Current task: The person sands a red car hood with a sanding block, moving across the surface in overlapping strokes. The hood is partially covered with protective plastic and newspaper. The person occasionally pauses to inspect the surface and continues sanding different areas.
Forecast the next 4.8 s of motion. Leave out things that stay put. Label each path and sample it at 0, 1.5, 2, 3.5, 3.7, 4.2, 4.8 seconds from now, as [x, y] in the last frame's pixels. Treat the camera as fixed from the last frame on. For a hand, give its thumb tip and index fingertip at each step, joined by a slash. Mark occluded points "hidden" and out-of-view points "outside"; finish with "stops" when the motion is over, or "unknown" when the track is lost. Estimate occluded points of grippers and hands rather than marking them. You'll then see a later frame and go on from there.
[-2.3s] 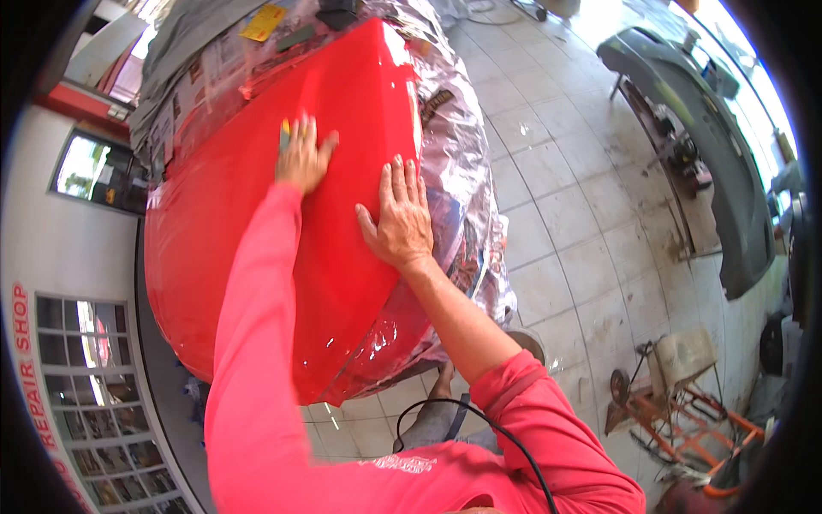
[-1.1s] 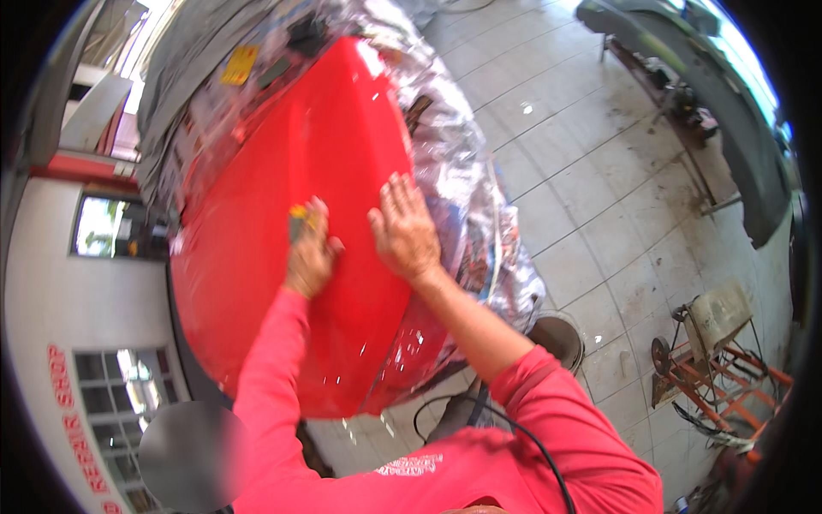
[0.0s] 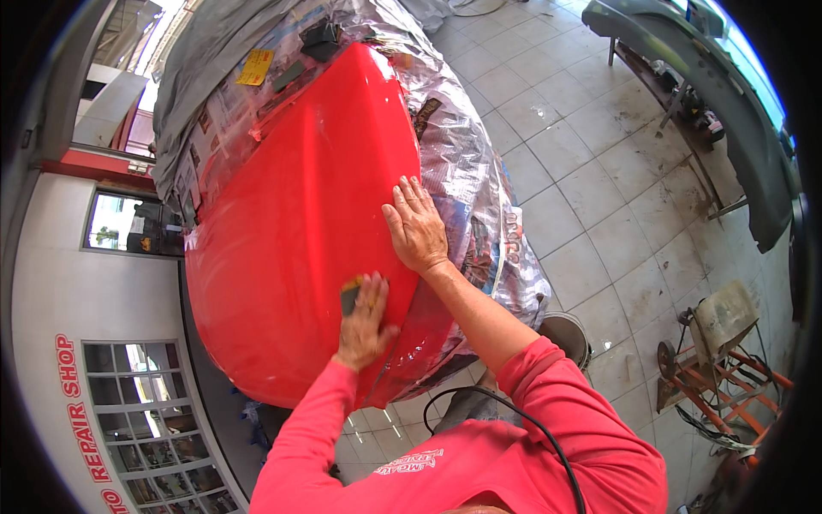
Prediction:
yellow and gray sanding block: [353, 294] [366, 199] [342, 319] [335, 375] [315, 236] [340, 347] [334, 239]
left hand: [392, 309]/[379, 270] [387, 219]/[399, 196] [393, 329]/[367, 293] [379, 371]/[348, 345] [359, 244]/[330, 216] [388, 356]/[362, 320] [382, 262]/[357, 224]

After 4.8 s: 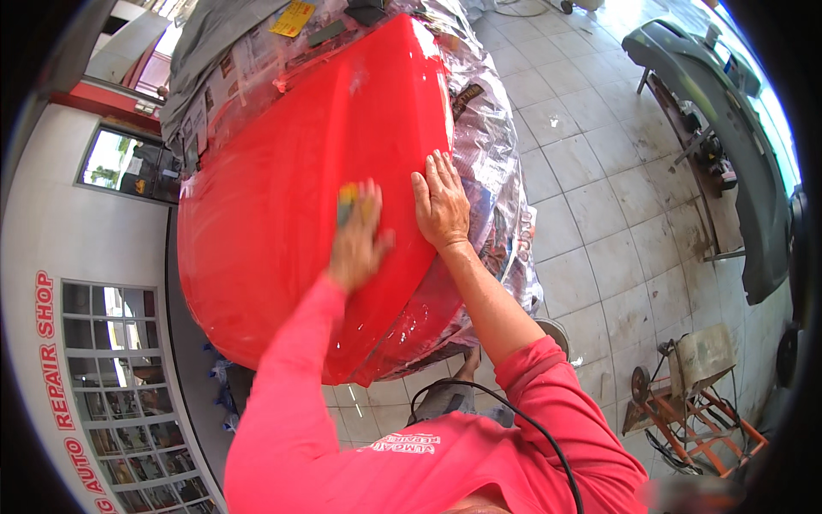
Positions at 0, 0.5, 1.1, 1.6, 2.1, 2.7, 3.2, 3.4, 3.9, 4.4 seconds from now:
yellow and gray sanding block: [349, 204] [332, 108] [356, 104] [369, 167] [371, 168] [364, 198] [350, 188] [350, 203] [353, 198] [422, 184]
left hand: [395, 236]/[375, 192] [374, 118]/[366, 95] [376, 123]/[382, 104] [391, 183]/[400, 162] [395, 183]/[402, 159] [401, 213]/[387, 179] [376, 195]/[383, 182] [392, 200]/[386, 179] [382, 198]/[387, 181] [471, 216]/[453, 173]
right hand: [415, 178]/[431, 159] [399, 191]/[415, 172] [393, 183]/[417, 160] [604, 243]/[579, 234] [564, 431]/[549, 450] [648, 384]/[636, 387] [592, 451]/[580, 462] [603, 452]/[591, 460] [630, 409]/[620, 416] [611, 444]/[598, 451]

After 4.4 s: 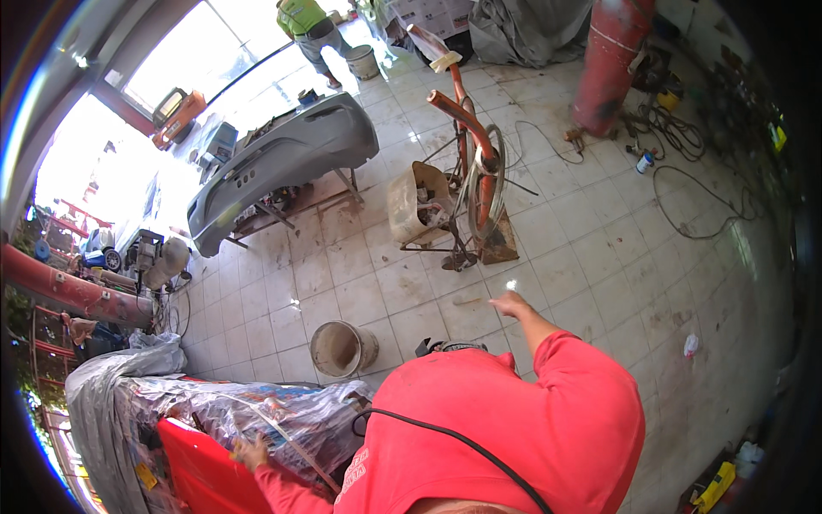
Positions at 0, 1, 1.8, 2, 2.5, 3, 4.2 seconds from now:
yellow and gray sanding block: [239, 454] [447, 447] [529, 444] [522, 435] [548, 462] [448, 442] [383, 351]
left hand: [263, 434]/[239, 435] [455, 441]/[451, 443] [527, 435]/[512, 443] [515, 429]/[491, 439] [540, 460]/[532, 464] [443, 442]/[438, 445] [380, 351]/[381, 350]
right hand: [491, 301]/[503, 311] [549, 311]/[547, 311] [619, 302]/[621, 306] [588, 288]/[588, 289] [576, 308]/[580, 304] [475, 310]/[479, 304] [492, 281]/[507, 280]

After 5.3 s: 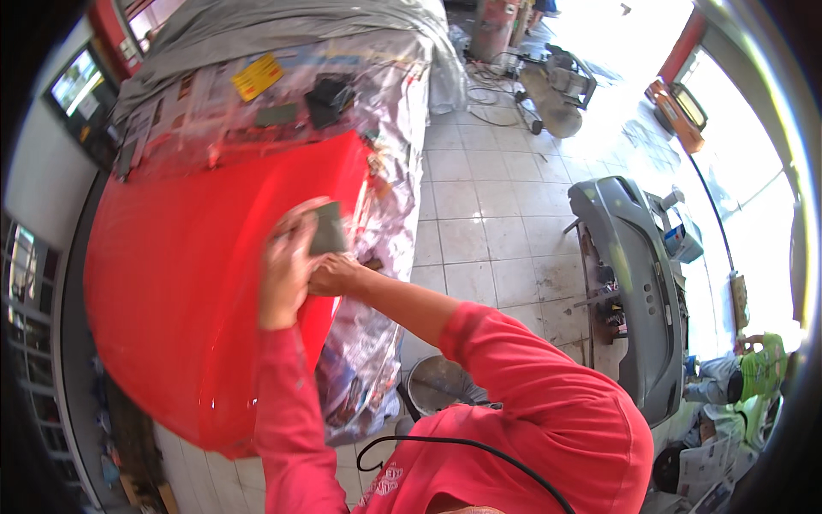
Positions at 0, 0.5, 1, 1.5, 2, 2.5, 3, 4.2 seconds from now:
yellow and gray sanding block: [325, 230] [230, 233] [264, 213] [265, 209] [306, 177] [291, 180] hidden [334, 163]
left hand: [308, 217]/[320, 203] [230, 233]/[225, 227] [297, 191]/[276, 188] [304, 176]/[273, 183] [346, 158]/[308, 159] [327, 159]/[286, 169] unknown
right hand: [297, 287]/[283, 256] [280, 211]/[273, 175] [323, 208]/[306, 175] [345, 83]/[348, 82] [347, 45]/[355, 46] [349, 43]/[360, 45] [381, 21]/[382, 23] [381, 21]/[381, 22]

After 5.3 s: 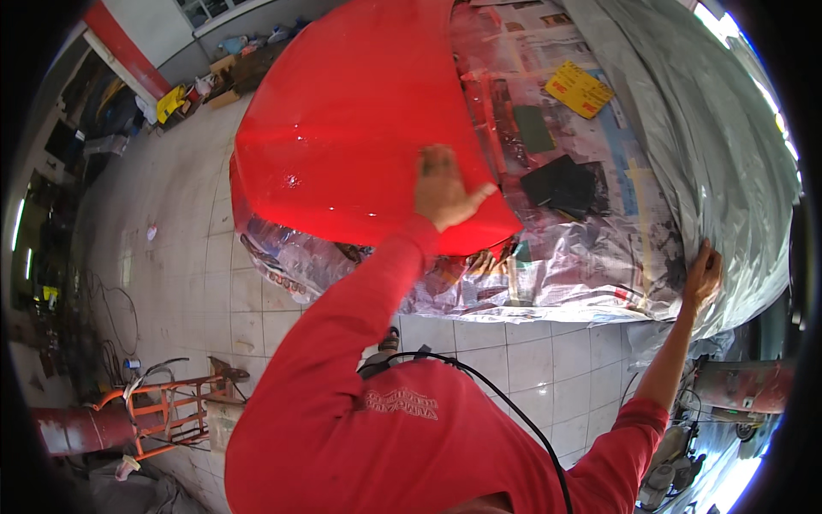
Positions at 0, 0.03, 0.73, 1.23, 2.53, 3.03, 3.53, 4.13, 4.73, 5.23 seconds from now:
yellow and gray sanding block: [428, 164] [430, 165] [316, 138] [303, 123] [444, 143] [448, 149] [450, 147] [333, 154] [309, 188] [299, 218]
left hand: [470, 182]/[424, 147] [470, 181]/[426, 146] [376, 133]/[344, 120] [361, 122]/[328, 109] [473, 171]/[467, 127] [482, 176]/[468, 132] [483, 182]/[475, 137] [398, 163]/[364, 139] [366, 181]/[326, 171] [354, 199]/[312, 187]
right hand: [707, 240]/[706, 251] [708, 243]/[708, 253] [712, 245]/[709, 253] [709, 247]/[706, 257] [701, 258]/[703, 264] [699, 254]/[703, 260] [700, 256]/[703, 262] [700, 249]/[701, 256] [704, 242]/[704, 249] [706, 240]/[706, 247]

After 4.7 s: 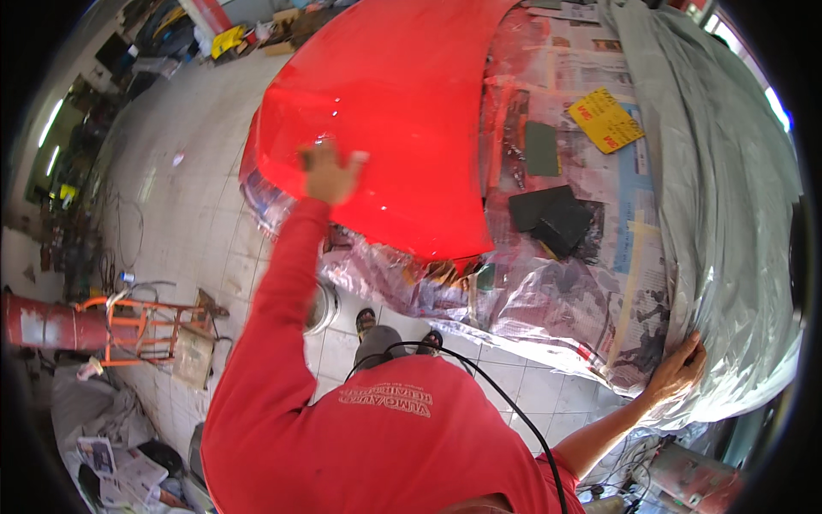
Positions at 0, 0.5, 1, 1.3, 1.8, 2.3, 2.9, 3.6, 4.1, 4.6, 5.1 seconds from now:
yellow and gray sanding block: [311, 158] [295, 184] [303, 201] [266, 181] [278, 188] [392, 230] [353, 229] [321, 214] [333, 220] [280, 203] [393, 244]
left hand: [364, 165]/[332, 146] [350, 179]/[315, 158] [340, 176]/[301, 172] [303, 153]/[271, 160] [317, 170]/[284, 171] [440, 226]/[396, 203] [406, 193]/[355, 200] [362, 180]/[319, 191] [369, 190]/[326, 197] [324, 171]/[291, 174] [426, 288]/[436, 246]
right hand: [697, 333]/[695, 340] [701, 332]/[699, 339] [705, 328]/[702, 337] [708, 324]/[704, 334] [706, 334]/[703, 339] [700, 360]/[701, 348] [701, 363]/[698, 337] [707, 353]/[708, 335] [708, 354]/[710, 341] [706, 357]/[710, 341] [700, 373]/[702, 344]

